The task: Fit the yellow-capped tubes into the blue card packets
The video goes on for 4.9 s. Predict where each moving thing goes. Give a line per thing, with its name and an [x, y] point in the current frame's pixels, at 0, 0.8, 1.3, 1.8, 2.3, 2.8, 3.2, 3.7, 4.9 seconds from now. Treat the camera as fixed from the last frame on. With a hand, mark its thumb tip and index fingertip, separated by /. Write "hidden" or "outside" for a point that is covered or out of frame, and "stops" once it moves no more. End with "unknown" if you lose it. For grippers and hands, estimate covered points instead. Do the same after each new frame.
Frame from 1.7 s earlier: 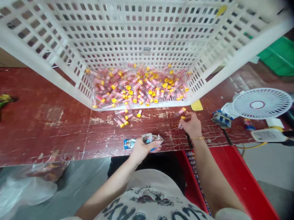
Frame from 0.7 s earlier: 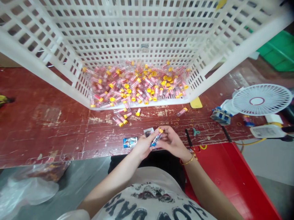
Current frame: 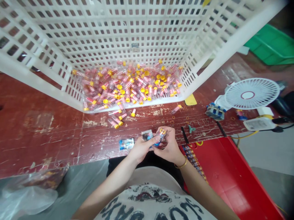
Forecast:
stack of blue card packets: [155, 142] [161, 147] [161, 148] [158, 146] [148, 144] [150, 142] [148, 142] [151, 143] [155, 148]
yellow-capped pink tube: [161, 135] [167, 141] [208, 161] [194, 154] hidden hidden hidden hidden hidden
yellow-capped pink tube: [177, 109] [177, 109] [177, 109] [177, 109] [172, 116] [165, 127] [158, 130] [157, 141] [195, 156]
blue card packet: [159, 139] [165, 145] [205, 162] [193, 155] hidden hidden hidden hidden hidden
blue card packet: hidden hidden hidden hidden hidden hidden hidden [155, 145] [193, 157]
left hand: [160, 138]/[160, 136] [166, 141]/[166, 140] [170, 147]/[171, 146] [166, 146]/[166, 144] [156, 143]/[155, 141] [157, 140]/[157, 140] [159, 144]/[155, 143] [158, 136]/[161, 138] [165, 148]/[164, 148]
right hand: [153, 147]/[161, 131] [158, 151]/[169, 137] [207, 157]/[208, 156] [198, 149]/[202, 149] [171, 107]/[175, 103] [165, 130]/[171, 127] [158, 135]/[160, 130] [152, 156]/[157, 134] [196, 151]/[199, 155]

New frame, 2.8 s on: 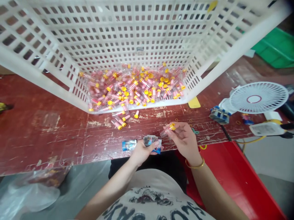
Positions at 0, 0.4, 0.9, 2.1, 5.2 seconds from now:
stack of blue card packets: [153, 144] [151, 144] [154, 145] [158, 150] hidden
yellow-capped pink tube: [168, 129] [161, 132] [160, 143] [198, 159] hidden
yellow-capped pink tube: [136, 114] [136, 114] [136, 114] [136, 114] [207, 87]
blue card packet: hidden hidden [158, 147] [196, 160] hidden
left hand: [160, 142]/[160, 142] [162, 146]/[158, 145] [162, 138]/[164, 140] [168, 151]/[167, 151] unknown
right hand: [169, 132]/[174, 129] [162, 137]/[163, 132] [155, 158]/[160, 136] [199, 155]/[202, 158] [202, 87]/[206, 87]

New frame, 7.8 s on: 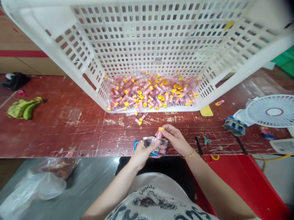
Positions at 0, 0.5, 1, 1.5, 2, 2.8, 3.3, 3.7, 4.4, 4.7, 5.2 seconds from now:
stack of blue card packets: [150, 144] [155, 144] [157, 144] [169, 152] [168, 157] [152, 141] [160, 143] [160, 142] [160, 141] [159, 141] [165, 145]
yellow-capped pink tube: [158, 134] [167, 141] [168, 144] [214, 156] [214, 176] hidden hidden hidden hidden hidden hidden
yellow-capped pink tube: hidden hidden hidden hidden hidden [173, 105] [171, 125] [168, 125] [165, 137] [169, 137] [175, 141]
blue card packet: hidden [165, 146] [166, 148] [211, 155] [211, 177] hidden hidden hidden hidden hidden hidden
blue card packet: hidden hidden hidden hidden hidden hidden hidden hidden [163, 141] [167, 142] [172, 145]
left hand: [160, 140]/[161, 142] [167, 144]/[167, 143] [169, 145]/[168, 143] [179, 152]/[179, 151] [177, 159]/[176, 157] [160, 139]/[160, 140] [165, 140]/[163, 141] [166, 143]/[162, 142] [167, 132]/[170, 136] [169, 140]/[169, 142] [174, 142]/[174, 145]
right hand: [161, 136]/[162, 133] [161, 154]/[167, 137] [163, 157]/[170, 141] [224, 158]/[224, 158] [218, 171]/[221, 174] [169, 104]/[170, 103] [175, 128]/[175, 118] [166, 131]/[171, 123] [161, 150]/[166, 131] [163, 150]/[169, 133] [177, 145]/[180, 139]

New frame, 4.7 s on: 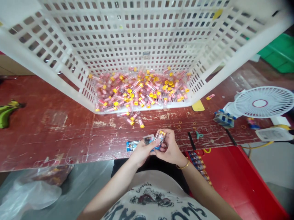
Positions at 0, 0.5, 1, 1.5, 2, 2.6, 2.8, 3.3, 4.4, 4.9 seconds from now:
stack of blue card packets: [151, 142] [157, 146] [161, 149] [154, 150] [148, 145] [149, 143] [151, 143] [149, 141] [160, 150] [159, 150]
yellow-capped pink tube: [160, 137] [167, 141] [207, 174] hidden hidden hidden hidden hidden hidden hidden
yellow-capped pink tube: hidden hidden hidden hidden [164, 99] [163, 128] [162, 128] [156, 140] [202, 151] [205, 174]
blue card packet: [158, 142] [164, 145] [205, 174] hidden hidden hidden hidden hidden hidden hidden
blue card packet: hidden hidden hidden hidden hidden hidden hidden [155, 144] [198, 152] [202, 174]
left hand: [160, 140]/[161, 142] [165, 142]/[167, 144] [171, 149]/[170, 147] [163, 151]/[162, 151] [156, 144]/[156, 146] [159, 146]/[157, 145] [160, 146]/[158, 144] [159, 138]/[160, 139] [170, 151]/[171, 149] [168, 150]/[168, 148]
right hand: [155, 151]/[160, 133] [168, 145]/[172, 138] [210, 169]/[212, 174] [185, 126]/[186, 124] [162, 104]/[161, 100] [164, 126]/[167, 121] [165, 131]/[167, 128] [154, 153]/[157, 135] [208, 154]/[209, 154] [206, 171]/[208, 174]

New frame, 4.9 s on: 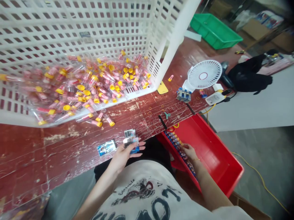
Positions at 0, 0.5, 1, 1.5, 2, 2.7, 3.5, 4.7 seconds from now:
stack of blue card packets: [131, 144] [123, 145] [101, 151] [113, 144] [117, 142] [120, 142] [131, 139] [118, 143]
yellow-capped pink tube: [110, 121] [110, 121] [117, 120] [120, 126] [125, 136] [132, 135] [182, 148] hidden
blue card packet: hidden hidden hidden hidden [120, 142] [128, 142] [180, 149] hidden
left hand: [139, 142]/[140, 139] [129, 141]/[133, 140] [109, 145]/[113, 144] [125, 145]/[123, 140] [121, 132]/[128, 134] [128, 137]/[132, 134] [139, 138]/[141, 134] [128, 141]/[128, 140]
right hand: [180, 144]/[181, 145] [177, 139]/[182, 136] [110, 123]/[111, 121] [114, 130]/[119, 124] [120, 155]/[121, 130] [128, 149]/[130, 131] [185, 148]/[188, 150] [137, 120]/[136, 115]

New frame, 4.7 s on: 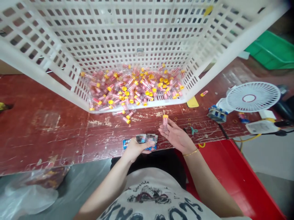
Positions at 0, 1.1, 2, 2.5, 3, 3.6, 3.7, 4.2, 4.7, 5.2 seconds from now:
stack of blue card packets: [145, 141] [145, 141] [143, 138] [144, 146] [138, 149] [122, 135] [123, 134] [124, 133] [123, 132] [128, 134]
yellow-capped pink tube: [165, 122] [159, 131] [167, 126] [152, 130] [146, 135] [136, 131] [136, 130] [135, 129] [134, 129] [142, 130]
left hand: [156, 142]/[153, 142] [155, 141]/[155, 141] [151, 134]/[152, 141] [154, 146]/[156, 145] [150, 147]/[152, 146] [135, 131]/[140, 125] [136, 131]/[140, 125] [136, 129]/[138, 127] [130, 124]/[132, 122] [135, 130]/[137, 126]
right hand: [167, 126]/[166, 121] [161, 124]/[160, 129] [168, 122]/[170, 126] [161, 134]/[161, 134] [154, 141]/[155, 141] [138, 140]/[147, 135] [140, 138]/[145, 135] [141, 140]/[145, 139] [143, 139]/[139, 135] [147, 132]/[143, 133]

